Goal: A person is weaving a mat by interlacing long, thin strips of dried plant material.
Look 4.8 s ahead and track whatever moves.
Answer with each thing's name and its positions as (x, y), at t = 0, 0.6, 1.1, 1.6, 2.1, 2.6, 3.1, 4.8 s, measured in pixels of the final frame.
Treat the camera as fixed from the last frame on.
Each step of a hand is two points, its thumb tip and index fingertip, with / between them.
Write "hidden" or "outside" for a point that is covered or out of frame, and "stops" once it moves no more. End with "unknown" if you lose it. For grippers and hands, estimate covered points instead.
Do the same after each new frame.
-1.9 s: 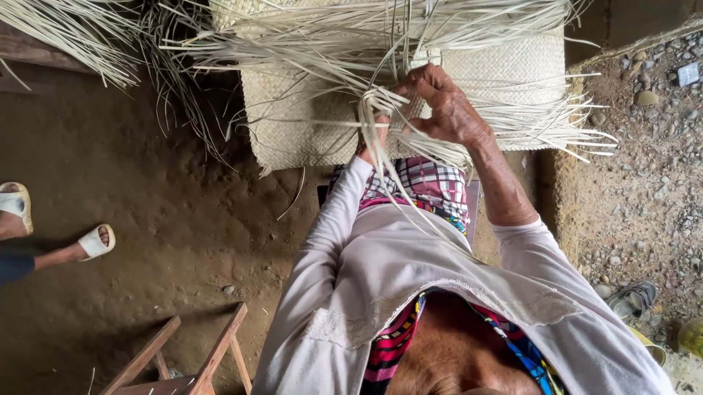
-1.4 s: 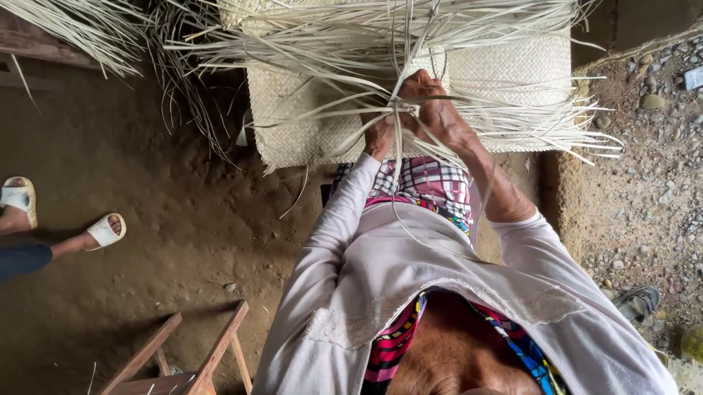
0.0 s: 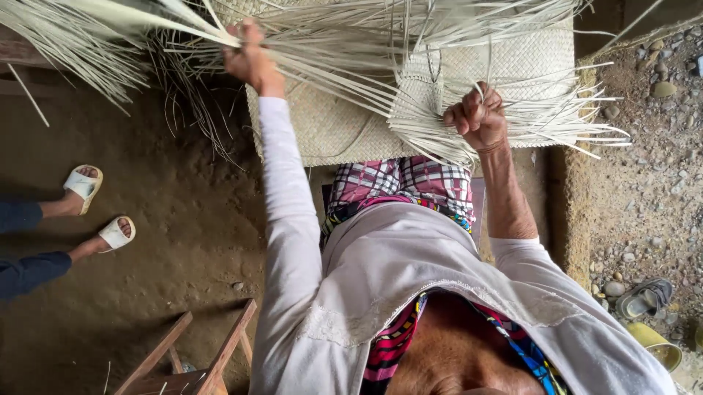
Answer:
left hand: (243, 23)/(242, 25) (392, 111)/(389, 126) (389, 106)/(394, 112) (399, 97)/(390, 92) (398, 97)/(382, 95) (329, 49)/(316, 42) (361, 155)/(343, 129) (382, 128)/(382, 136)
right hand: (472, 112)/(473, 104) (466, 101)/(455, 97) (555, 117)/(636, 103) (417, 95)/(409, 86) (393, 89)/(394, 87) (389, 93)/(390, 91) (404, 92)/(390, 88) (438, 87)/(452, 88)

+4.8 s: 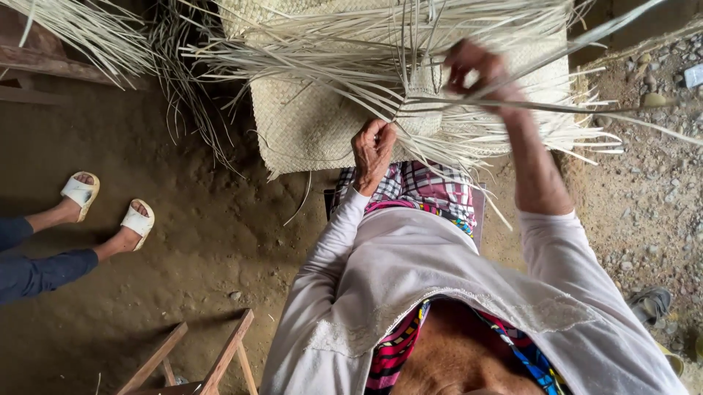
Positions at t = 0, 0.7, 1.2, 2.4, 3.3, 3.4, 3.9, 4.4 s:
left hand: (390, 125)/(389, 133) (391, 130)/(395, 129) (392, 123)/(391, 121) (391, 121)/(395, 121) (398, 123)/(394, 131) (402, 122)/(397, 124) (396, 115)/(393, 120) (392, 113)/(395, 113)
right hand: (445, 85)/(459, 86) (403, 131)/(401, 125) (391, 120)/(389, 119) (405, 125)/(397, 114) (410, 125)/(400, 118) (405, 117)/(401, 110) (403, 114)/(408, 112) (394, 93)/(396, 91)

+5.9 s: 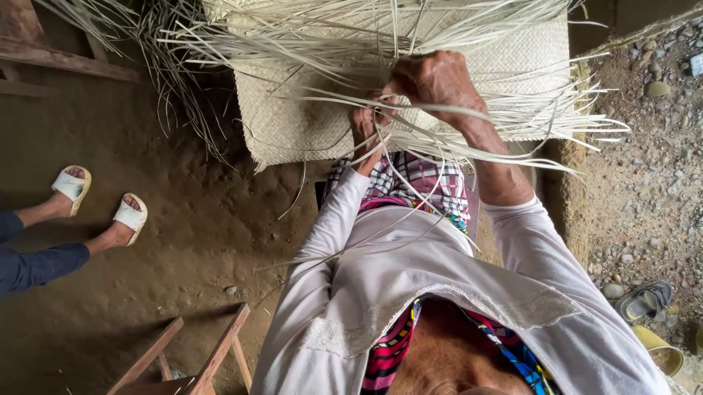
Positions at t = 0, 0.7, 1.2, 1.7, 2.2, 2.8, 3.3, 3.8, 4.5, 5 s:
partly woven straw piece with long loose strips: (411, 97) (411, 86) (412, 84) (410, 85) (410, 88) (416, 84) (415, 67) (413, 59) (415, 62) (413, 73)
left hand: (384, 106)/(387, 92) (362, 83)/(364, 87) (367, 102)/(387, 76) (349, 53)/(345, 51) (223, 28)/(228, 32) (390, 89)/(392, 104) (399, 60)/(390, 56) (397, 60)/(387, 48) (354, 92)/(360, 91) (366, 78)/(361, 89)
right hand: (383, 79)/(399, 84) (371, 139)/(383, 85) (362, 115)/(378, 108) (431, 121)/(428, 108) (505, 93)/(571, 83) (401, 136)/(433, 89) (420, 106)/(428, 86) (394, 48)/(394, 44) (380, 108)/(385, 106) (435, 96)/(435, 93)

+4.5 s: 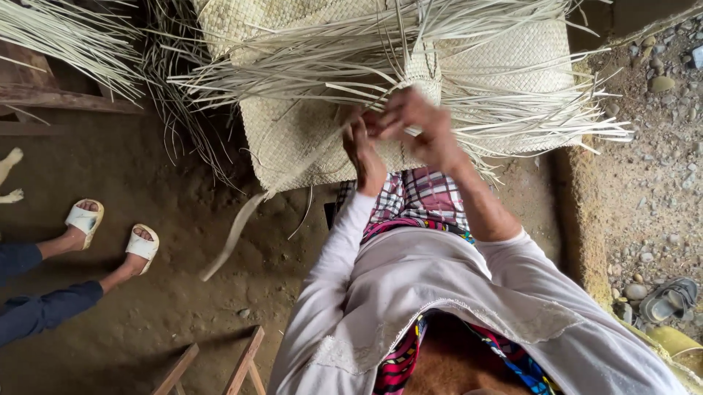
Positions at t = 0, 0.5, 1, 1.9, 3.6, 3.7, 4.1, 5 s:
partly woven straw piece with long loose strips: (418, 88) (416, 96) (416, 101) (417, 106) (428, 108) (428, 109) (428, 104) (425, 101)
left hand: (359, 119)/(364, 116) (370, 105)/(365, 115) (387, 125)/(387, 127) (392, 121)/(391, 125) (406, 128)/(405, 124) (404, 129)/(404, 128) (403, 124)/(405, 117) (402, 124)/(388, 119)
right hand: (387, 137)/(392, 134) (439, 116)/(439, 113) (431, 118)/(425, 94) unknown

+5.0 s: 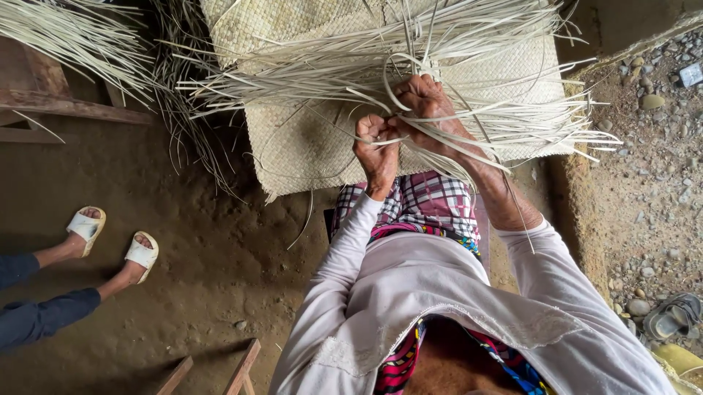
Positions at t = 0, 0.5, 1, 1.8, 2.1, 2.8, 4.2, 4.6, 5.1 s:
partly woven straw piece with long loose strips: (420, 104) (422, 111) (423, 116) (421, 120) (420, 124) (425, 125) stops
left hand: (398, 127)/(385, 122) (400, 132)/(400, 129) (396, 143)/(389, 131) (408, 137)/(406, 127) (397, 139)/(396, 131) (403, 141)/(403, 134) (410, 132)/(415, 129) (411, 133)/(415, 128) (385, 133)/(401, 129)
right hand: (392, 123)/(397, 113) (412, 137)/(400, 128) (394, 117)/(396, 114) (387, 116)/(396, 107) (405, 125)/(400, 127) (408, 124)/(406, 120) (418, 122)/(419, 122) (417, 112)/(408, 114) (401, 122)/(417, 117)

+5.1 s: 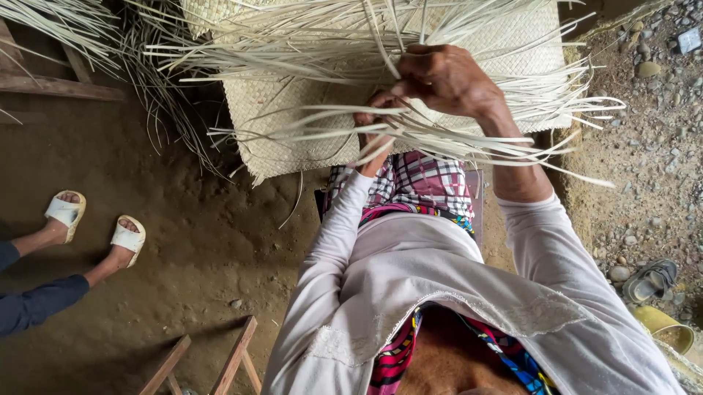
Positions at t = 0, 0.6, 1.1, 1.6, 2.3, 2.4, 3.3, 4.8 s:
partly woven straw piece with long loose strips: (420, 97) (412, 89) (412, 88) (407, 85) (412, 96) (413, 99) (408, 99) (399, 81)
left hand: (376, 105)/(393, 101) (370, 99)/(367, 88) (369, 102)/(364, 89) (360, 100)/(355, 81) (332, 55)/(328, 52) (302, 48)/(296, 41) (381, 113)/(381, 132) (378, 90)/(372, 85)
right hand: (394, 93)/(411, 88) (372, 119)/(379, 105) (369, 132)/(372, 110) (373, 120)/(380, 116) (419, 116)/(424, 106) (436, 110)/(436, 98) (415, 127)/(421, 119) (420, 122)/(416, 100)

